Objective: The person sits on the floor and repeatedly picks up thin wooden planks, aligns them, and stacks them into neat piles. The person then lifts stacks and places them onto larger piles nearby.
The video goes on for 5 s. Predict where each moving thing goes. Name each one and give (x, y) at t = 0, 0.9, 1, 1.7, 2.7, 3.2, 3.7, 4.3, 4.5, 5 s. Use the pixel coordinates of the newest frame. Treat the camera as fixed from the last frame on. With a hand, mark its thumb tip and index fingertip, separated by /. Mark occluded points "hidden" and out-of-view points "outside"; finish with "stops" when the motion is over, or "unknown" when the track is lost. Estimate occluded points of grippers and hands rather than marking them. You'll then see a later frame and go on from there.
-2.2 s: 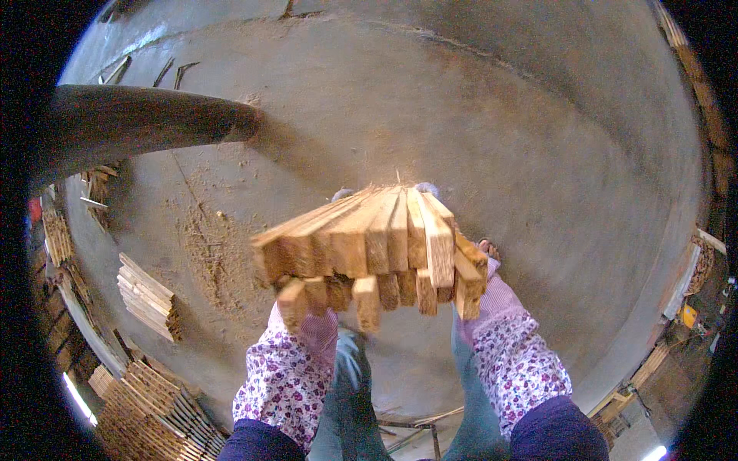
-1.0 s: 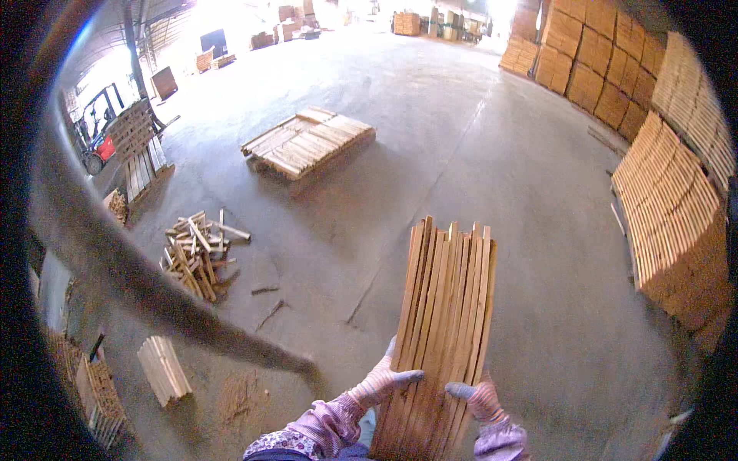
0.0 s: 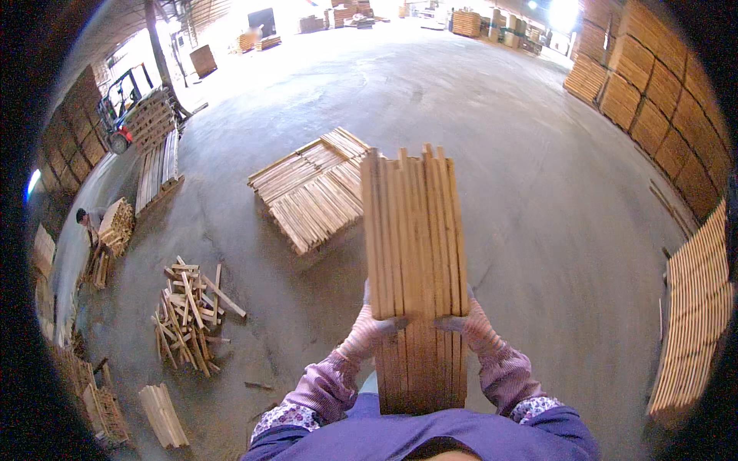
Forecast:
bundle of thin wooden planks: (416, 285) (363, 140) (361, 142) (358, 179) (360, 176) (361, 180) (359, 179) (362, 183) stops
single wooden plank: hidden hidden hidden hidden hidden (360, 167) (357, 145) (383, 149) (381, 151) (386, 155)
left hand: (408, 319)/(385, 279) (363, 144)/(355, 151) (362, 147)/(354, 153) (361, 181)/(349, 192) (365, 181)/(348, 189) (365, 184)/(349, 191) (364, 182)/(348, 189) (362, 187)/(346, 192) stops
right hand: (436, 317)/(443, 286) (370, 134)/(373, 137) (369, 137)/(372, 139) (366, 176)/(372, 173) (376, 168)/(379, 165) (349, 160)/(347, 158) (355, 154)/(357, 152) (386, 152)/(388, 150) (382, 154)/(385, 152) (383, 155)/(386, 157)

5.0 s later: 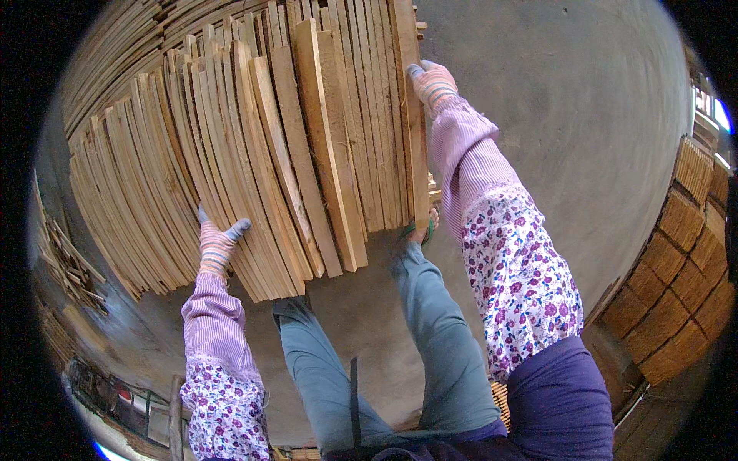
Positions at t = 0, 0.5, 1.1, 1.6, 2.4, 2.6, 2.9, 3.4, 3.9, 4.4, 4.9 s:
bundle of thin wooden planks: (264, 161) (273, 163) (275, 166) (267, 169) (269, 171) (268, 178) (273, 187) (296, 218) (634, 160) hidden hidden
left hand: (249, 223)/(207, 197) (257, 220)/(214, 194) (265, 216)/(221, 189) (263, 216)/(221, 193) (266, 223)/(235, 199) (265, 228)/(238, 205) (259, 238)/(244, 210) (298, 279)/(272, 238) (632, 230)/(589, 184) unknown
right hand: (408, 66)/(414, 70) (339, 181)/(377, 155) (328, 193)/(359, 165) (322, 192)/(342, 162) (307, 206)/(337, 171) (307, 210)/(338, 174) (306, 218)/(335, 175) (349, 247)/(370, 195) (649, 207)/(651, 163) unknown

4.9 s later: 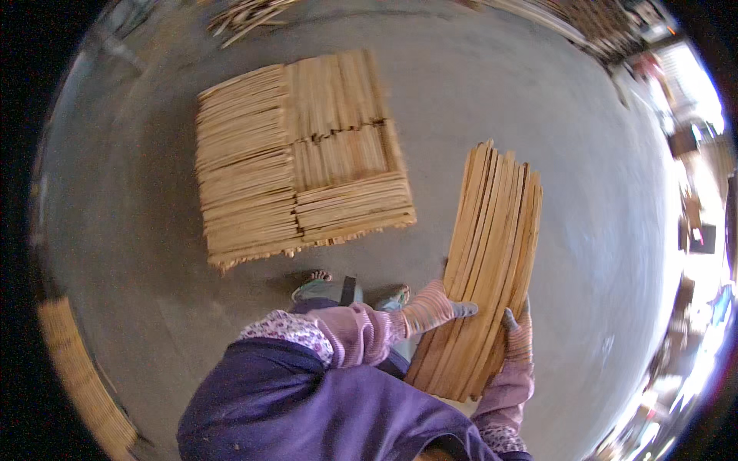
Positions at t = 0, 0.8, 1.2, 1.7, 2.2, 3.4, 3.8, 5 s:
bundle of thin wooden planks: (485, 273) (366, 149) (350, 161) (343, 165) (345, 166) (338, 134) (337, 143) (338, 151)
left hand: (466, 310)/(457, 286) (393, 148)/(374, 169) (369, 157)/(358, 175) (356, 165)/(365, 179) (363, 179)/(367, 192) (363, 132)/(356, 143) (358, 144)/(355, 148) (447, 227)/(443, 232)
right hand: (498, 310)/(514, 288) (391, 131)/(379, 124) (360, 144)/(348, 140) (359, 148)/(344, 141) (358, 150)/(350, 142) (351, 121)/(350, 110) (349, 127)/(346, 117) (410, 159)/(408, 151)

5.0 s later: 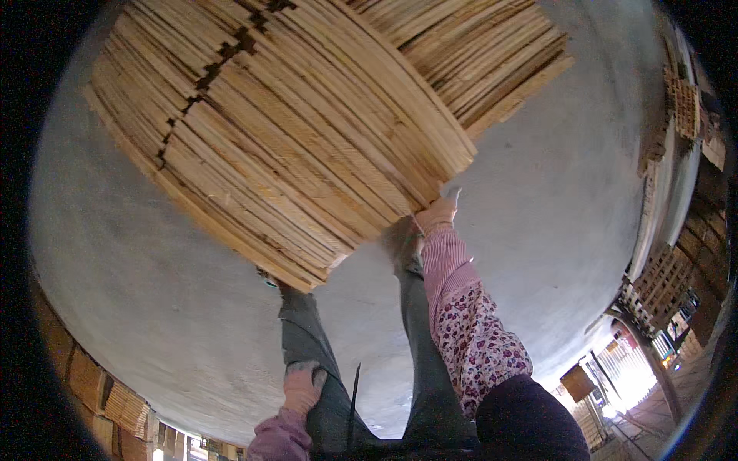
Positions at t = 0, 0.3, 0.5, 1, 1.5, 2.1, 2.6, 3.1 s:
left hand: (322, 372)/(315, 363) (289, 373)/(282, 361) (243, 368)/(239, 357) (239, 403)/(240, 400) (155, 391)/(159, 386) unknown
right hand: (414, 217)/(428, 201) (470, 240)/(453, 247) (455, 335)/(448, 343) (345, 391)/(359, 368) (267, 420)/(276, 399) (67, 312)/(79, 306) unknown

